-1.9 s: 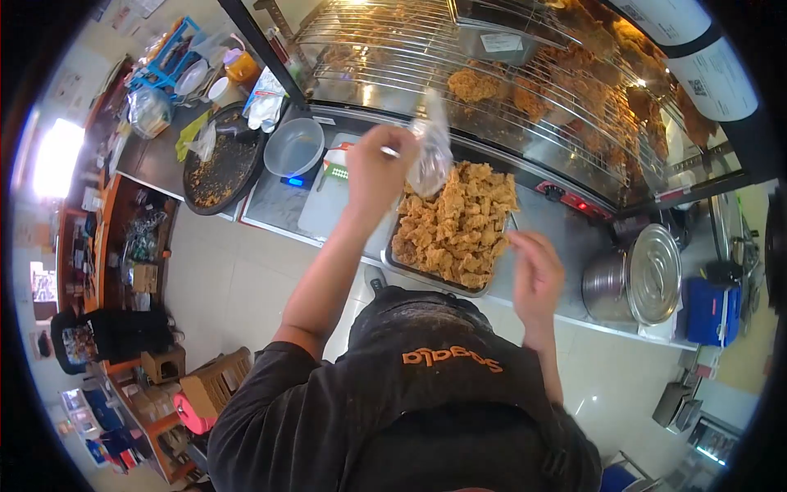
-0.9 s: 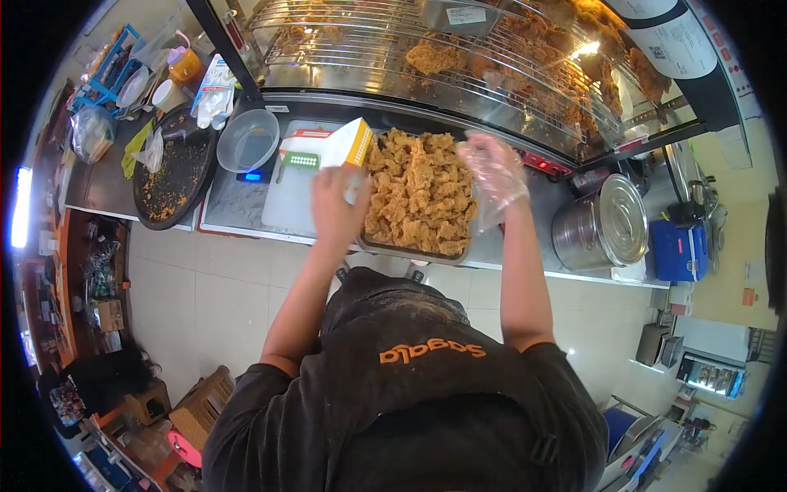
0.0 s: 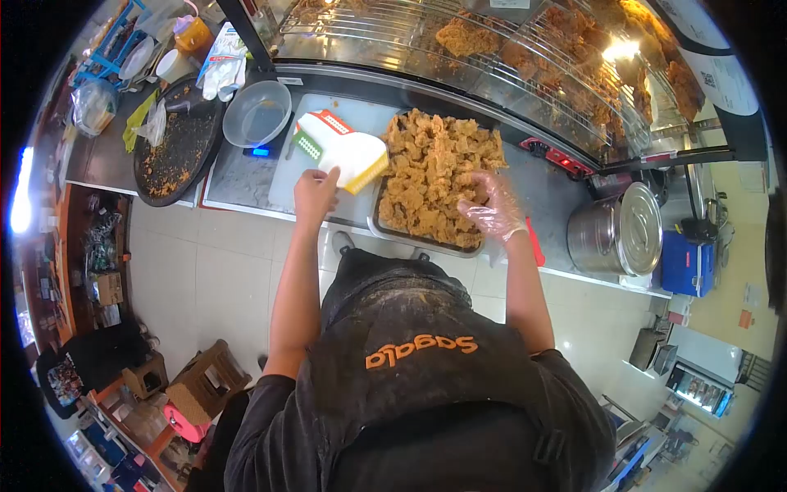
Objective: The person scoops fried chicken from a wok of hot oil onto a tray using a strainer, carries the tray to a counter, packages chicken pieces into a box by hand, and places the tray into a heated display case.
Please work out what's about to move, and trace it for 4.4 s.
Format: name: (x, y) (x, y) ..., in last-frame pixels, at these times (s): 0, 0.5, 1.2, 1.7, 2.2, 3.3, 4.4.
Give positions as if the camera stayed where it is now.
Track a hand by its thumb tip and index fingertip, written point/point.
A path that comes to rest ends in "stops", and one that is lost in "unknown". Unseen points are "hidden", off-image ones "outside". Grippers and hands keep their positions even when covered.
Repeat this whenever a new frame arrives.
white paper takeaway box: (341, 150) (322, 145) (299, 166) (311, 142) (325, 139) (290, 116) (114, 144)
handful of fried chicken pieces: hidden (476, 185) (281, 113) (264, 122) (264, 122) hidden hidden
handful of fried chicken pieces: hidden hidden hidden hidden (479, 191) (260, 112) (260, 112)
left hand: (334, 170)/(327, 178) (305, 181)/(301, 174) (294, 190)/(291, 182) (289, 179)/(288, 171) (296, 174)/(296, 167) (265, 182)/(269, 185) (138, 190)/(157, 180)
right hand: (464, 205)/(474, 182) (478, 194)/(475, 184) (277, 121)/(277, 113) (416, 150)/(432, 133) (480, 186)/(488, 176) (368, 118)/(386, 108) (473, 217)/(482, 213)

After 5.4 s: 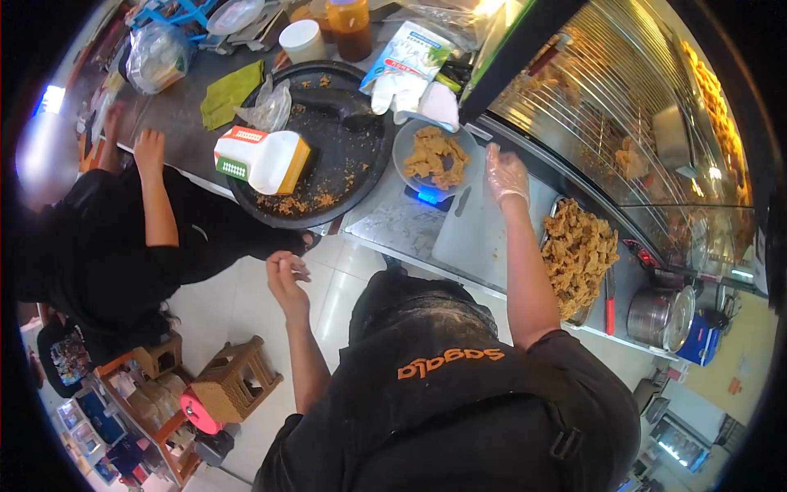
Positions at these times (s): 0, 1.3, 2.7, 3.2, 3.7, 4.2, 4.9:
white paper takeaway box: (261, 160) (247, 161) (297, 150) (282, 159) stops
clear plastic bowl: (434, 156) (279, 128) (450, 161) stops
handful of fried chicken pieces: hidden hidden hidden (594, 293) (601, 289) (348, 135) hidden
left hand: (283, 259)/(289, 254) (280, 190)/(259, 176) (316, 186)/(302, 185) (370, 250)/(347, 254) (350, 255)/(338, 251) (352, 267)/(343, 258) (336, 288)/(329, 278)
right hand: (485, 151)/(490, 162) (315, 140)/(306, 102) (593, 295)/(600, 293) (588, 297)/(599, 283) (604, 284)/(609, 277) (347, 126)/(348, 119) (324, 168)/(339, 164)

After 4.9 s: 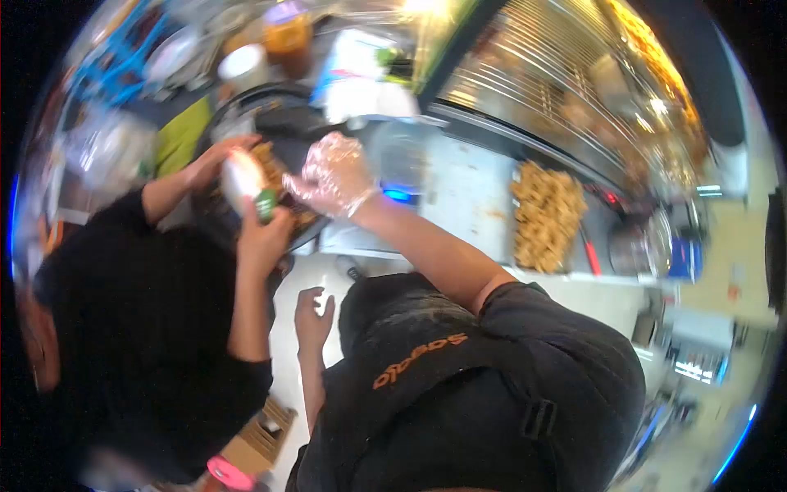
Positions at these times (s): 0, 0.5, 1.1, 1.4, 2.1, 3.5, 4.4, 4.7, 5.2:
metal tray of fried chicken: (546, 216) (546, 216) (546, 216) (546, 216) (546, 216) (546, 216) (543, 226) (553, 223) (608, 186)
sliding glass door with red handle: (529, 74) (529, 74) (543, 78) (552, 91) (531, 83) (623, 147) (658, 167) stops
left hand: (332, 300)/(323, 293) (499, 96)/(480, 73) (527, 56)/(502, 53) (545, 71)/(525, 67) (527, 184)/(521, 178) (616, 133)/(608, 124) (507, 258)/(502, 252) (519, 265)/(513, 261) (598, 255)/(595, 242)
right hand: (301, 183)/(313, 177) (582, 271)/(581, 276) (571, 229)/(575, 210) (571, 243)/(573, 225) (592, 274)/(597, 270) (575, 268)/(574, 262) (570, 273)/(572, 262) (581, 274)/(582, 262) (650, 257)/(648, 235)

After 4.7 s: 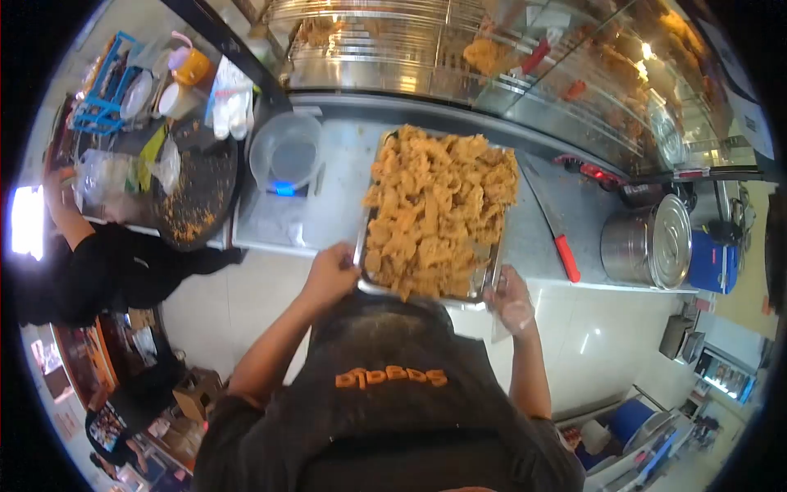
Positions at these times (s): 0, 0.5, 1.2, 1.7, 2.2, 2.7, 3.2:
metal tray of fried chicken: (437, 214) (315, 151) outside outside outside outside hidden
sliding glass door with red handle: (590, 92) (590, 92) (590, 92) (590, 92) (637, 91) (404, 5) (267, 27)
left hand: (358, 272)/(354, 267) (172, 287)/(164, 270) (110, 99)/(123, 83) (174, 3)/(181, 1) outside (276, 123)/(251, 98) (175, 181)/(150, 156)
right hand: (482, 292)/(491, 274) (437, 315)/(466, 249) (419, 1)/(451, 4) outside (532, 38)/(539, 51) (293, 18)/(315, 25) (174, 134)/(186, 128)

